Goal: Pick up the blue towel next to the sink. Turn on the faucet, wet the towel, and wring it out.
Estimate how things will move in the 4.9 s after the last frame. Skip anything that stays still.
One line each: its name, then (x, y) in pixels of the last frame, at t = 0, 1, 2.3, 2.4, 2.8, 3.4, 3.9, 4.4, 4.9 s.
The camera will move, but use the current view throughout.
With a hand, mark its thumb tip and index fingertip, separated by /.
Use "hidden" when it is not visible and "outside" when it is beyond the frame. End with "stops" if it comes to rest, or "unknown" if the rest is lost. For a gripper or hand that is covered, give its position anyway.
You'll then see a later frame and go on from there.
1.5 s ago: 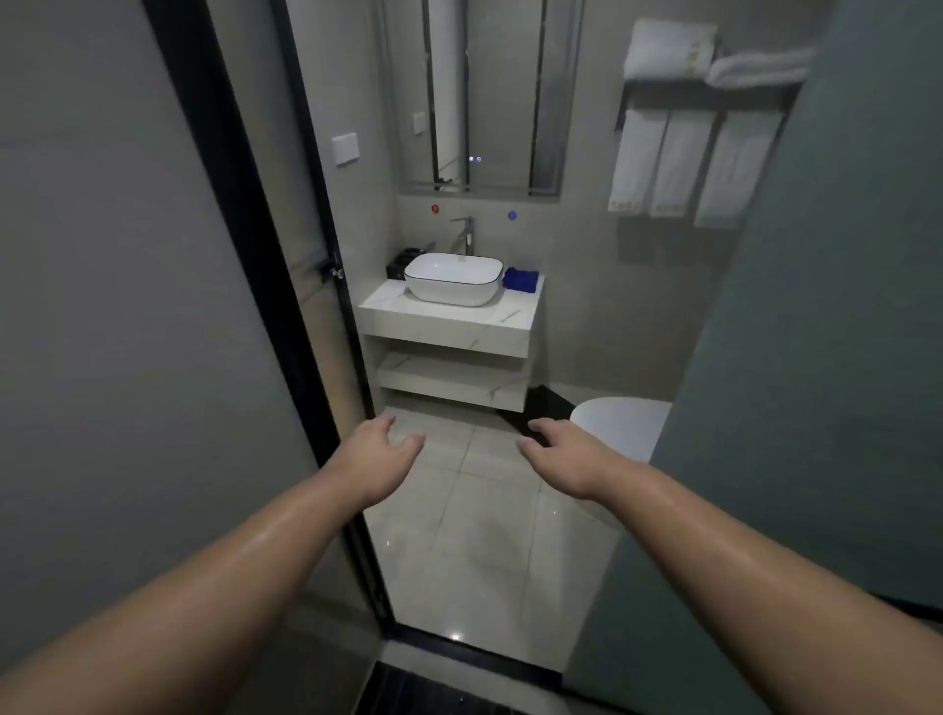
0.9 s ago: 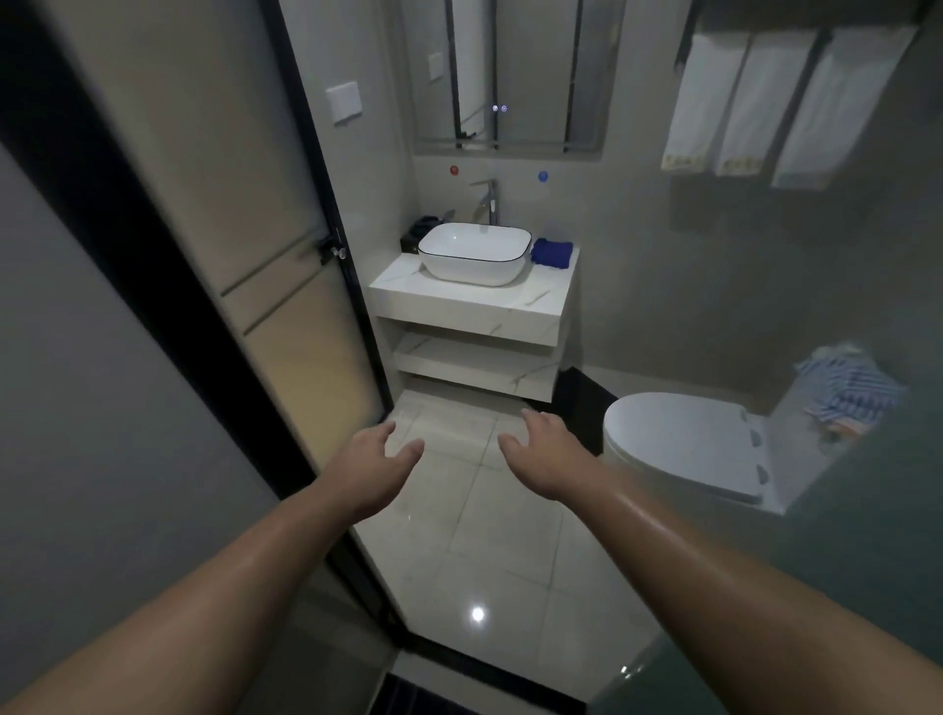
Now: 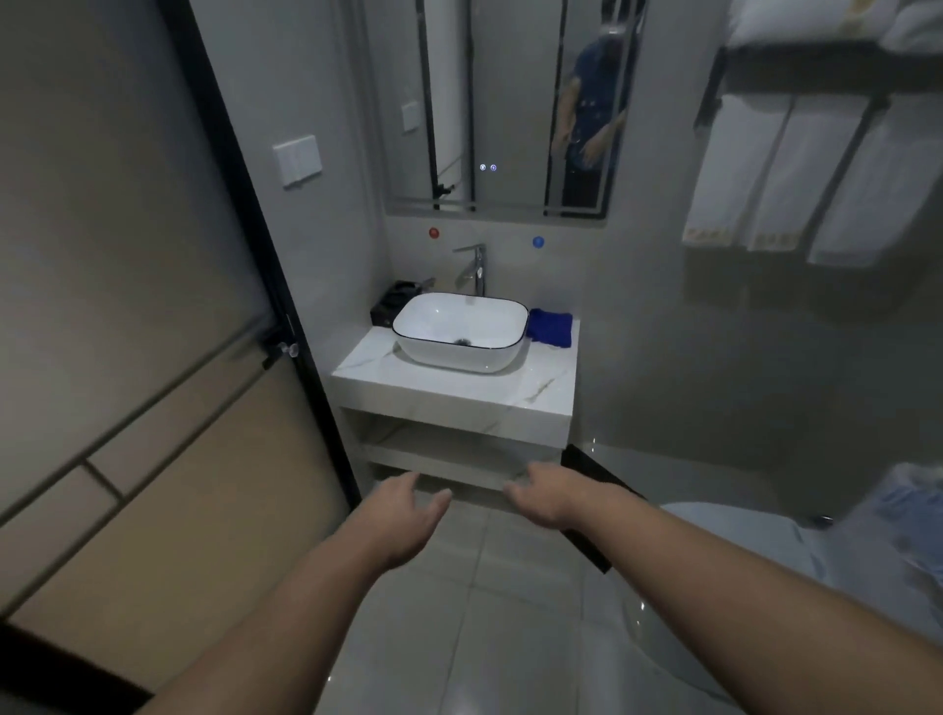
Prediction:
blue towel: (550, 327) (550, 327) (550, 327) (550, 327) (550, 327) (543, 316) (510, 214) (461, 293) (461, 288)
left hand: (447, 487)/(412, 468) (430, 288)/(420, 288) (468, 274)/(467, 272) (468, 273)/(469, 272) (475, 273)/(475, 273) (463, 285)/(470, 279) (488, 261)/(487, 249) (439, 297)/(443, 302) (453, 254)/(453, 261)
right hand: (505, 480)/(534, 465) (468, 306)/(483, 313) (499, 290)/(514, 298) (499, 290)/(514, 297) (528, 289)/(527, 295) (544, 321)/(545, 323) (518, 190)/(517, 198) (488, 271)/(484, 270) (499, 296)/(506, 302)

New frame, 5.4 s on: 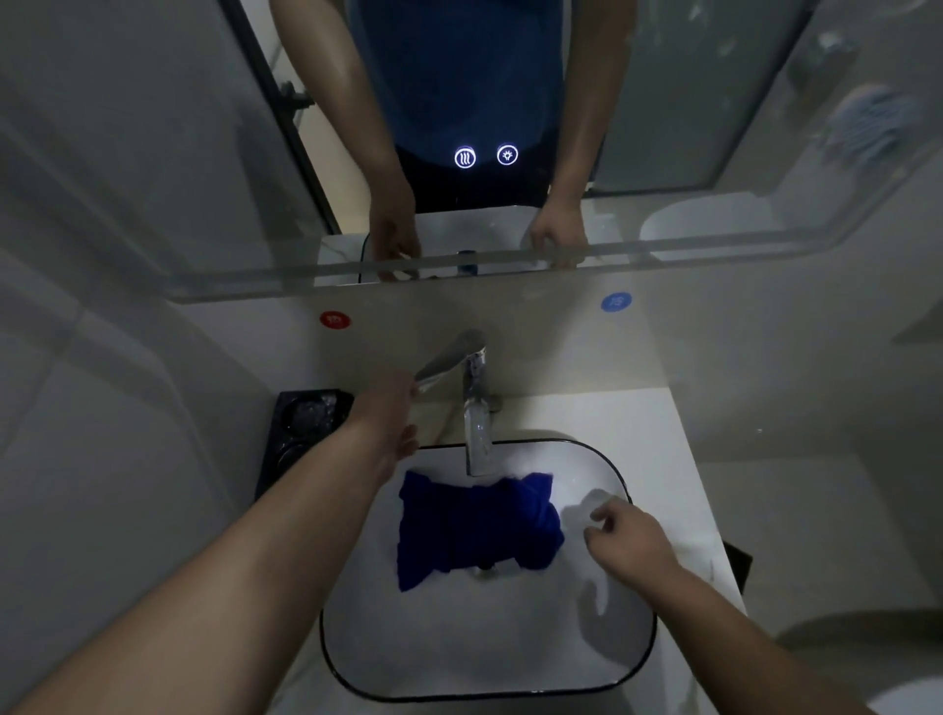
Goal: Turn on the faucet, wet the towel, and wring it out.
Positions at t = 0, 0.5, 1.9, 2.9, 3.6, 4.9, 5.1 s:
chrome faucet lever: (448, 363) (452, 349) (452, 349) (456, 347) (483, 358) (480, 354) (462, 353)
left hand: (412, 385)/(419, 393) (405, 418)/(415, 408) (457, 475)/(492, 507) (414, 337)/(428, 357) (423, 480)/(440, 494) (484, 375)/(490, 391) (436, 370)/(449, 388)
right hand: (588, 535)/(592, 521) (588, 537)/(586, 530) (463, 475)/(463, 480) (488, 490)/(490, 505) (510, 497)/(507, 507) (511, 508)/(505, 514) (509, 507)/(501, 512)

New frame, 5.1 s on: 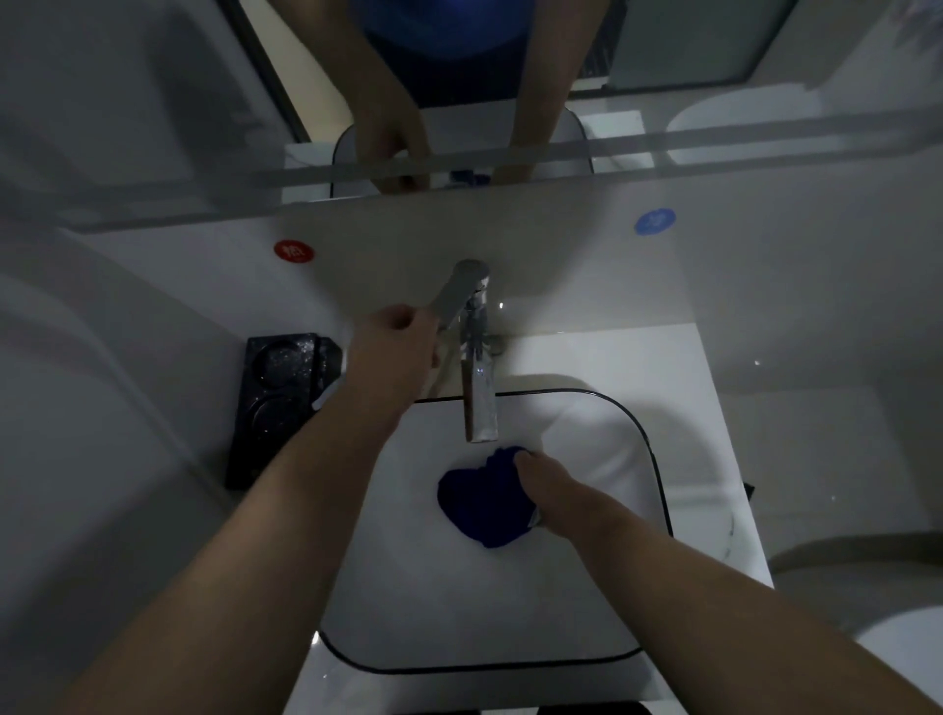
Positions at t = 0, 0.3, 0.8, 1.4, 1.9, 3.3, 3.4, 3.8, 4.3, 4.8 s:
blue towel: (486, 500) (486, 501) (488, 487) (475, 513) (456, 528) (529, 544) (534, 550) (514, 566) (502, 528) (490, 561)
chrome faucet lever: (458, 292) (453, 293) (453, 293) (454, 294) (447, 311) stops
left hand: (426, 316)/(443, 339) (375, 334)/(407, 349) (492, 445)/(488, 445) (479, 492)/(478, 487) (440, 514)/(453, 482) (529, 556)/(533, 540) (524, 534)/(543, 536) (531, 508)/(546, 515) (532, 491)/(551, 523) (523, 553)/(522, 560)
right hand: (515, 464)/(505, 468) (515, 459)/(504, 465) (484, 425)/(476, 438) (480, 353)/(453, 328) (516, 441)/(487, 450) (582, 429)/(569, 426) (582, 433)/(573, 424) (527, 530)/(506, 527) (517, 556)/(497, 503) (521, 572)/(506, 475)

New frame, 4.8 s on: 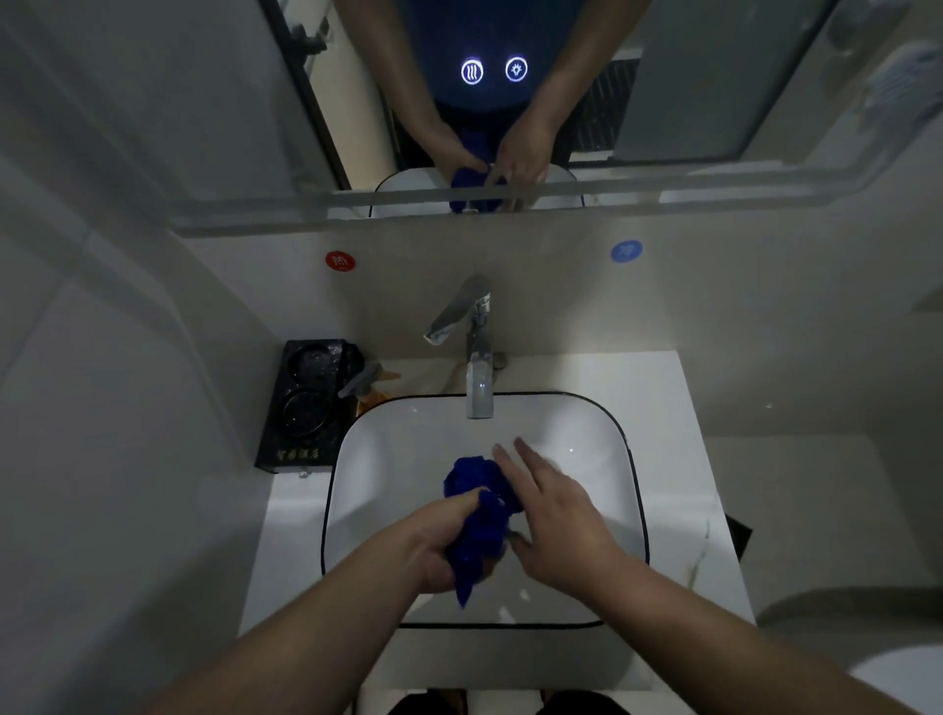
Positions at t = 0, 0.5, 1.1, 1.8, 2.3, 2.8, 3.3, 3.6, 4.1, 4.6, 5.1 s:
blue towel: (480, 520) (478, 541) (494, 503) (501, 527) (500, 528) (503, 536) (537, 515) (514, 492) (503, 537) (534, 524) (554, 504)
left hand: (509, 512)/(508, 524) (497, 544)/(484, 545) (499, 528)/(485, 493) (515, 546)/(515, 554) (506, 556)/(500, 561) (512, 578)/(500, 568) (526, 525)/(521, 500) (528, 548)/(515, 540) (506, 558)/(499, 534) (529, 554)/(527, 510) (543, 502)/(544, 483)
right hand: (507, 533)/(498, 444) (500, 536)/(472, 475) (506, 521)/(489, 459) (524, 521)/(489, 485) (526, 524)/(490, 486) (533, 541)/(503, 496) (557, 564)/(562, 559) (537, 541)/(516, 456) (530, 553)/(527, 533) (544, 566)/(534, 528) (572, 537)/(575, 517)

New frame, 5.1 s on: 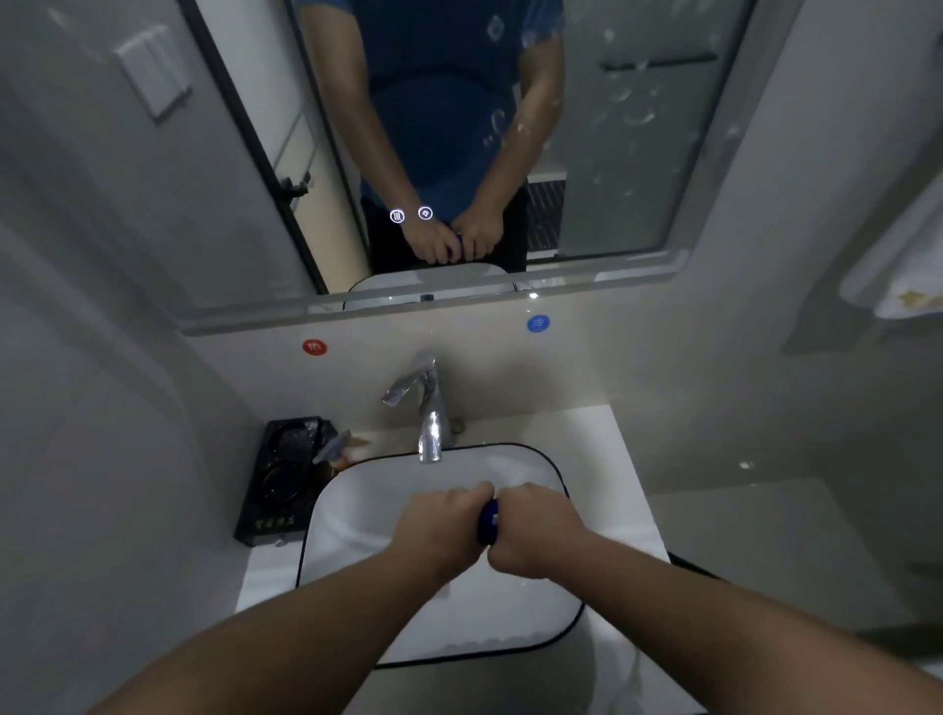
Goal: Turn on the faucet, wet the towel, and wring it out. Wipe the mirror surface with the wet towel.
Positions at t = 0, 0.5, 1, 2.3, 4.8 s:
blue towel: (488, 522) (476, 529) (427, 501) (415, 450) hidden
left hand: (480, 522)/(480, 506) (485, 566)/(468, 520) (432, 537)/(437, 466) (368, 429)/(390, 440) unknown
right hand: (502, 546)/(505, 531) (473, 579)/(479, 461) (436, 516)/(417, 458) (428, 365)/(428, 400) unknown

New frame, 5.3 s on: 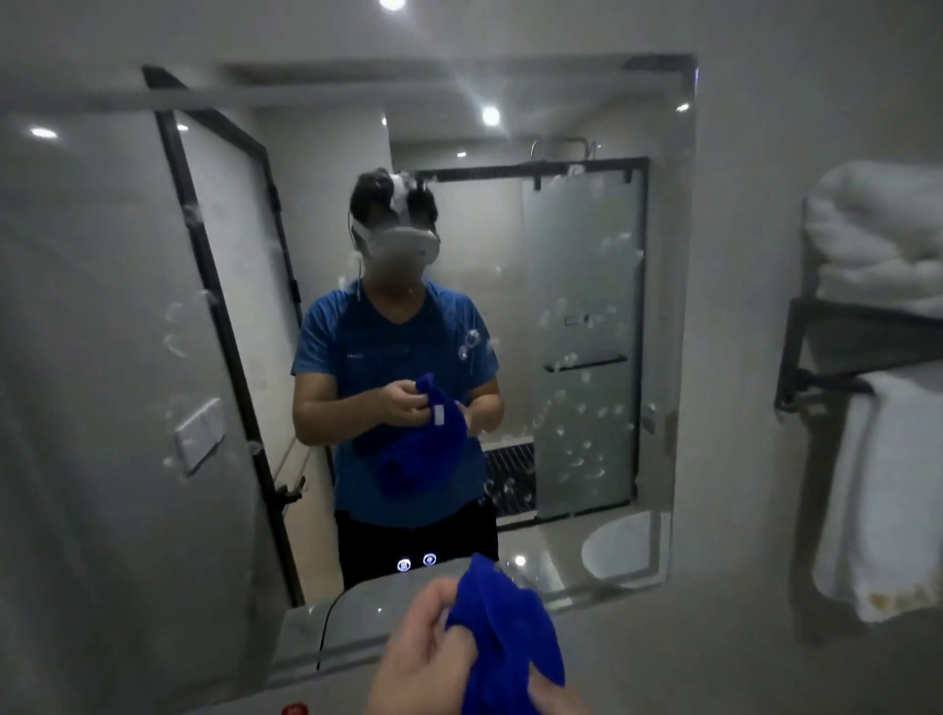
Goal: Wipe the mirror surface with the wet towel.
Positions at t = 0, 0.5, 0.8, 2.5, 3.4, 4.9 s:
blue towel: hidden hidden hidden (449, 337) (452, 278) (396, 221)

